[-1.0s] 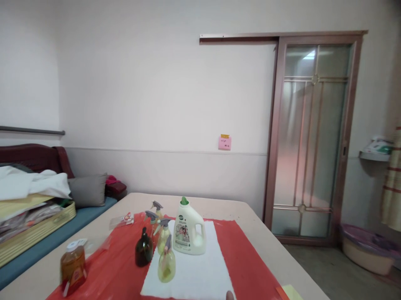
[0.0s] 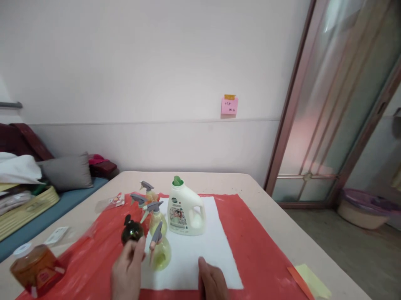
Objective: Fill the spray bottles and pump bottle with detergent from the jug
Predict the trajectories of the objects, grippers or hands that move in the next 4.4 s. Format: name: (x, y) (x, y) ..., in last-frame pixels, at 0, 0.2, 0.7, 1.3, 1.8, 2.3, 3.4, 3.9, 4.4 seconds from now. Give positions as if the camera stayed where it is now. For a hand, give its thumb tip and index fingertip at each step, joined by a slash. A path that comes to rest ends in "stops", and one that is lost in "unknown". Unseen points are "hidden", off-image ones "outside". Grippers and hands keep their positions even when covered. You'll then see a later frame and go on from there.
translucent yellow spray bottle: (161, 254) (165, 255) (183, 259) (193, 259) (190, 254) (192, 255) (190, 259) (183, 257) (203, 241)
grey and pink spray head with tube: (157, 234) (159, 231) (166, 229) (165, 228) (162, 227) (162, 227) (169, 226) (158, 217) (133, 223)
left hand: (145, 241)/(146, 256) (162, 230)/(159, 224) (169, 224)/(166, 224) (165, 223)/(164, 221) (164, 221)/(162, 219) (164, 221)/(162, 219) (173, 220)/(177, 222) (163, 218)/(167, 219) (147, 220)/(147, 225)
right hand: (199, 258)/(202, 290) (194, 235)/(195, 262) (193, 259)/(189, 238) (201, 234)/(189, 246) (200, 234)/(191, 240) (202, 231)/(189, 242) (199, 234)/(183, 247) (185, 264)/(194, 237) (204, 238)/(205, 231)

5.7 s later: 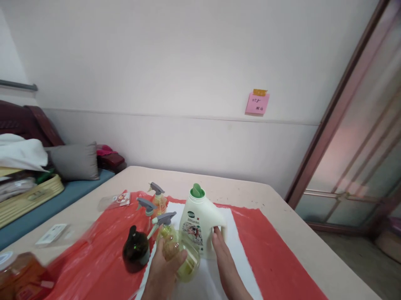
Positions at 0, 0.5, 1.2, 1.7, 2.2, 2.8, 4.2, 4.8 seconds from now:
translucent yellow spray bottle: (182, 253) (195, 261) (212, 271) (212, 273) stops
white detergent jug with green spout: (202, 223) (238, 235) (317, 267) (311, 267) (304, 267) (305, 268) stops
right hand: (214, 232)/(213, 223) (246, 228)/(247, 214) (283, 279)/(284, 238) (282, 274)/(272, 246) (279, 279)/(267, 248) (280, 279)/(267, 248) (288, 276)/(268, 246) (289, 272)/(268, 247)

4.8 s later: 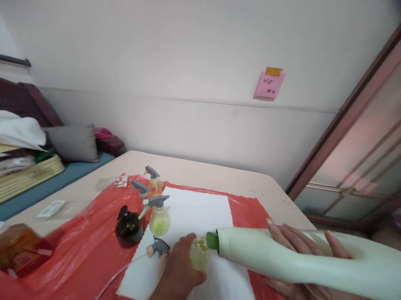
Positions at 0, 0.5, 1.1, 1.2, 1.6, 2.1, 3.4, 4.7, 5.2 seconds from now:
translucent yellow spray bottle: (199, 255) (199, 255) (199, 255) (199, 255) (199, 255) (199, 256) (198, 256) (197, 256) (193, 246)
white detergent jug with green spout: (303, 260) (304, 261) (306, 262) (306, 262) (306, 262) (306, 262) (305, 263) (299, 260) (266, 247)
left hand: (198, 278)/(193, 236) (199, 278)/(192, 236) (197, 278)/(191, 236) (197, 278)/(191, 235) (197, 279)/(191, 236) (197, 278)/(192, 236) (196, 279)/(191, 236) (196, 279)/(191, 236) (198, 262)/(192, 228)
right hand: (279, 260)/(260, 234) (279, 259)/(260, 234) (280, 263)/(262, 238) (280, 262)/(262, 237) (278, 265)/(263, 237) (276, 269)/(263, 237) (275, 267)/(267, 233) (271, 262)/(256, 233) (256, 246)/(257, 220)

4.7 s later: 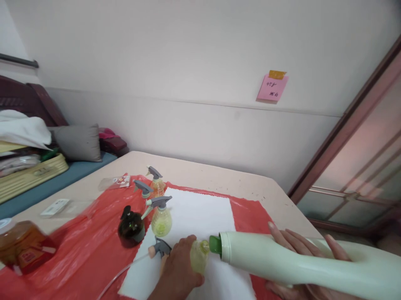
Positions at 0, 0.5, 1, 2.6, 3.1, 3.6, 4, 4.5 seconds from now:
translucent yellow spray bottle: (199, 257) (195, 247) (187, 241) hidden hidden (202, 280) (211, 273) (213, 274)
grey and pink spray head with tube: (162, 248) (162, 248) (162, 248) (175, 229) (112, 216) (160, 226) (171, 231) (179, 235)
white detergent jug with green spout: (305, 264) (270, 251) (231, 219) (226, 217) stops
left hand: (198, 281)/(193, 237) (201, 264)/(195, 230) (190, 246)/(181, 221) (172, 238)/(168, 246) (127, 219)/(129, 220) (169, 230)/(166, 224) (183, 235)/(176, 223) (196, 241)/(185, 231)
right hand: (275, 266)/(260, 236) (259, 249)/(260, 223) (234, 219)/(238, 207) unknown

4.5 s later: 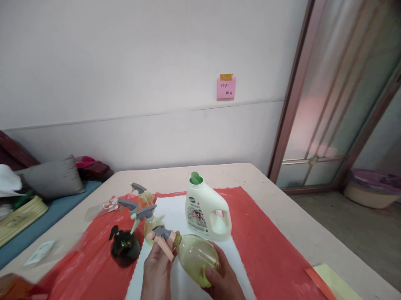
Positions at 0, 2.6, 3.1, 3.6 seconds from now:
translucent yellow spray bottle: (198, 259) hidden (190, 270) (191, 268)
grey and pink spray head with tube: (162, 236) (155, 236) (149, 237) (151, 239)
left hand: (174, 236)/(167, 231) (166, 240)/(167, 236) (160, 243)/(158, 238) (163, 236)/(163, 235)

